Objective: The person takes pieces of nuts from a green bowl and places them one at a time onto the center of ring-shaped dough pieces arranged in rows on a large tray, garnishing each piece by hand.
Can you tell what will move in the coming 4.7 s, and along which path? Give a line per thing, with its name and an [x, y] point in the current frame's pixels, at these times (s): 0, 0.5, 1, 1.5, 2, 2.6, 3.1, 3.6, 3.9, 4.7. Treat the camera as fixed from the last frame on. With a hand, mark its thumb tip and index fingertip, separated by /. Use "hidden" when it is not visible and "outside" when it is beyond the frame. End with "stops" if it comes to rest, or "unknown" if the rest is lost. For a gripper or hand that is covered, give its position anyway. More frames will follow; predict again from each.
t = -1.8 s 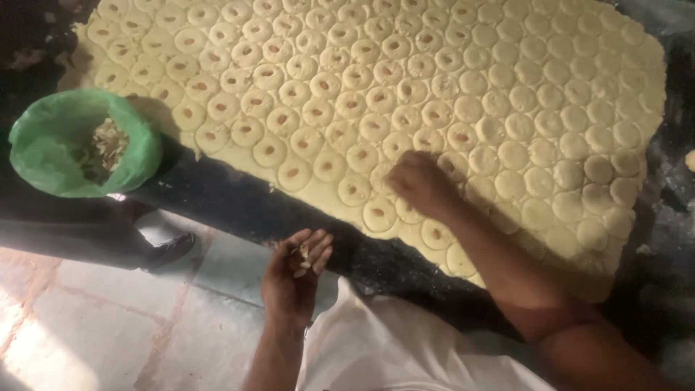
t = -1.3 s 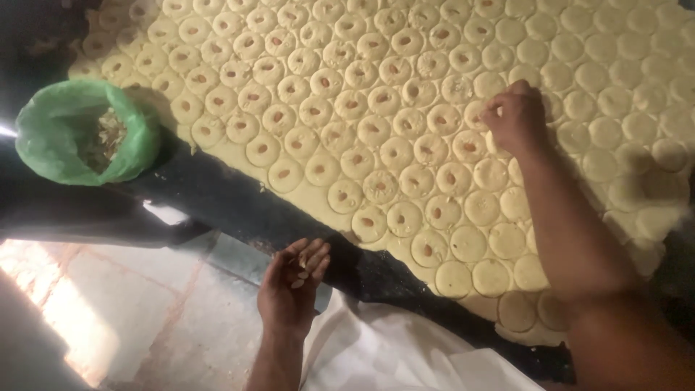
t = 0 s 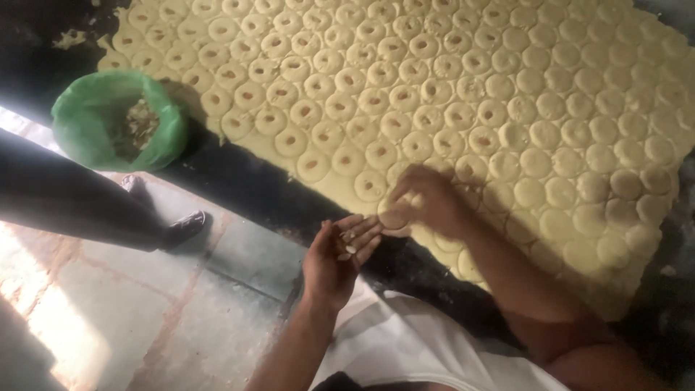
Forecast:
handful of sliced nuts: [346, 249] [338, 254] [348, 240] [321, 235] [324, 238] [347, 229] [333, 228] [329, 224] [333, 223] [347, 220]
left hand: [325, 220]/[361, 217] [315, 228]/[346, 222] [321, 218]/[356, 207] [296, 213]/[329, 205] [305, 209]/[341, 208] [323, 210]/[353, 205] [304, 205]/[343, 193] [305, 207]/[342, 198] [314, 202]/[347, 203] [323, 203]/[356, 197]
right hand: [398, 207]/[400, 198] [500, 95]/[504, 93] [474, 113]/[469, 108] [335, 248]/[329, 235] [462, 137]/[467, 134] [511, 64]/[522, 57] [375, 208]/[374, 197] [339, 243]/[337, 231] [440, 132]/[443, 126] unknown

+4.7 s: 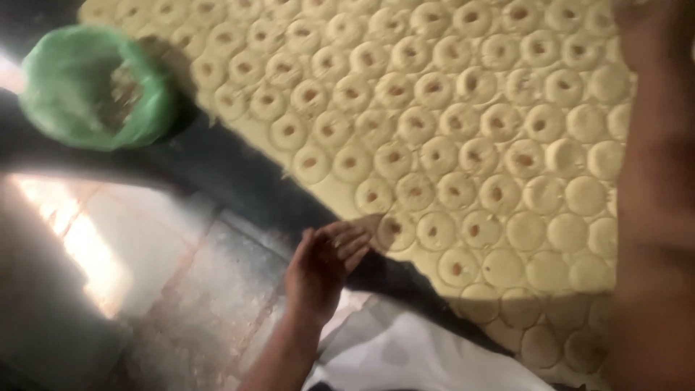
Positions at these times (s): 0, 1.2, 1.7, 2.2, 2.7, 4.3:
handful of sliced nuts: [332, 248] [326, 257] [333, 243] [323, 244] [320, 255] [354, 238]
left hand: [307, 226]/[347, 221] [311, 232]/[349, 236] [307, 228]/[341, 226] [299, 227]/[338, 219] [286, 229]/[339, 227] [323, 223]/[366, 218]

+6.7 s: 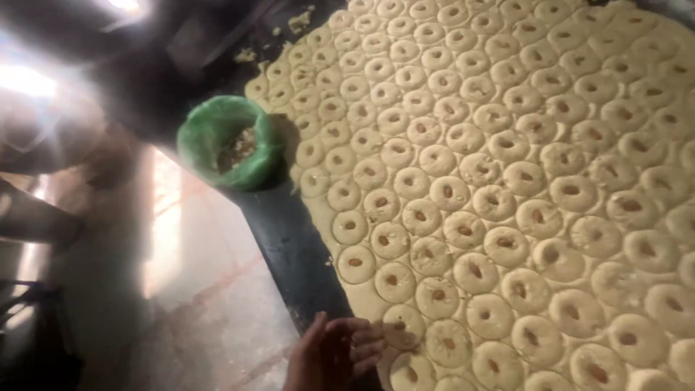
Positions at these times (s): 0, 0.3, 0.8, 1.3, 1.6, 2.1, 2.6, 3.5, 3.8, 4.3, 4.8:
handful of sliced nuts: hidden hidden [283, 307] [269, 288] [269, 308] [294, 326] [310, 318] [298, 346] [300, 330] [304, 306] [301, 299]
left hand: [323, 311]/[366, 327] [312, 313]/[357, 324] [239, 276]/[299, 265] [233, 251]/[290, 248] [246, 256]/[302, 273] [287, 271]/[326, 302] [296, 276]/[336, 311] [260, 288]/[333, 318] [267, 286]/[335, 321] [275, 258]/[330, 288] [296, 272]/[328, 286]

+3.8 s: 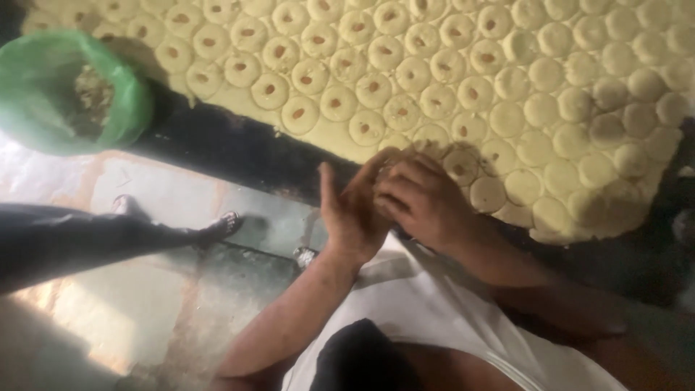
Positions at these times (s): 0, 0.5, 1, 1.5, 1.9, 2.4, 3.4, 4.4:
green plastic-lined bowl of nuts: [72, 92] [72, 92] [72, 92] [183, 121] [247, 113] [298, 115] [293, 128] [267, 124]
handful of sliced nuts: [377, 178] [360, 163] [351, 161] hidden hidden hidden hidden hidden
left hand: [320, 165]/[396, 151] [301, 142]/[367, 133] [330, 141]/[364, 134] [208, 114]/[226, 125] [225, 131]/[222, 119] [293, 154]/[274, 121] [292, 177]/[267, 135] [338, 95]/[356, 84]
right hand: [380, 203]/[380, 190] [472, 174]/[479, 171] [463, 156]/[471, 144] [417, 146]/[414, 133] [360, 157]/[354, 144] [352, 111]/[343, 96] [305, 144]/[295, 127] [360, 101]/[344, 86]

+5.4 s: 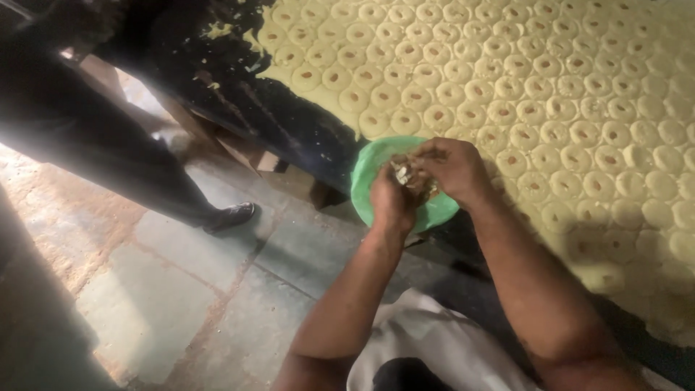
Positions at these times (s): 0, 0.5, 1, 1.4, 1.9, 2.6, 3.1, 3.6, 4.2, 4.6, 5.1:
handful of sliced nuts: [407, 175] [374, 167] [382, 181] [412, 206] [411, 223] [393, 231] [405, 234] [411, 232] [410, 232] [402, 237] [424, 236]
left hand: [392, 161]/[404, 156] [361, 156]/[373, 152] [370, 166]/[388, 166] [402, 189]/[419, 191] [405, 205]/[422, 205] [386, 215]/[404, 219] [405, 220]/[416, 227] [406, 214]/[422, 222] [404, 212]/[427, 218] [397, 213]/[413, 221] [421, 213]/[445, 226]
right hand: [418, 161]/[414, 155] [493, 186]/[495, 183] [582, 206]/[587, 205] [569, 205]/[580, 202] [449, 151]/[451, 146] [402, 239]/[397, 225] [414, 233]/[415, 227] [552, 172]/[562, 175] [469, 200]/[470, 193] [409, 227]/[408, 218] [558, 162]/[565, 164]

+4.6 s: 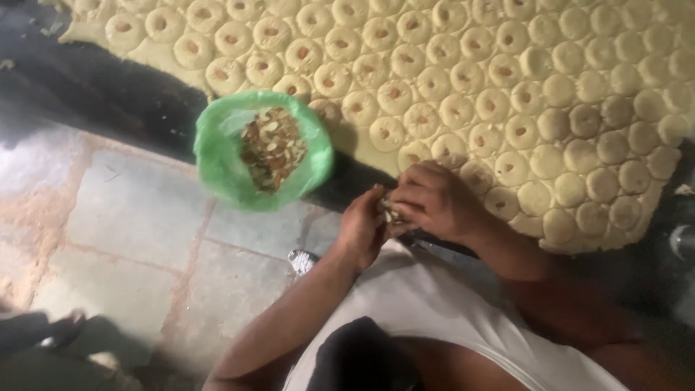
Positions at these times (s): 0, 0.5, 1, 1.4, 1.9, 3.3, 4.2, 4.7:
handful of sliced nuts: [389, 212] [413, 208] [426, 208] [422, 212] hidden [421, 193] [432, 200] [439, 191]
left hand: [379, 187]/[397, 192] [405, 184]/[434, 193] [410, 188]/[439, 191] [403, 191]/[436, 192] [406, 188]/[422, 194] [408, 173]/[437, 172] [425, 181]/[444, 190] [418, 176]/[438, 179]
right hand: [398, 207]/[395, 198] [538, 88]/[545, 90] [563, 67]/[582, 56] [453, 202]/[452, 194] [424, 214]/[424, 199] [478, 154]/[479, 146] [511, 132]/[519, 125] [591, 1]/outside

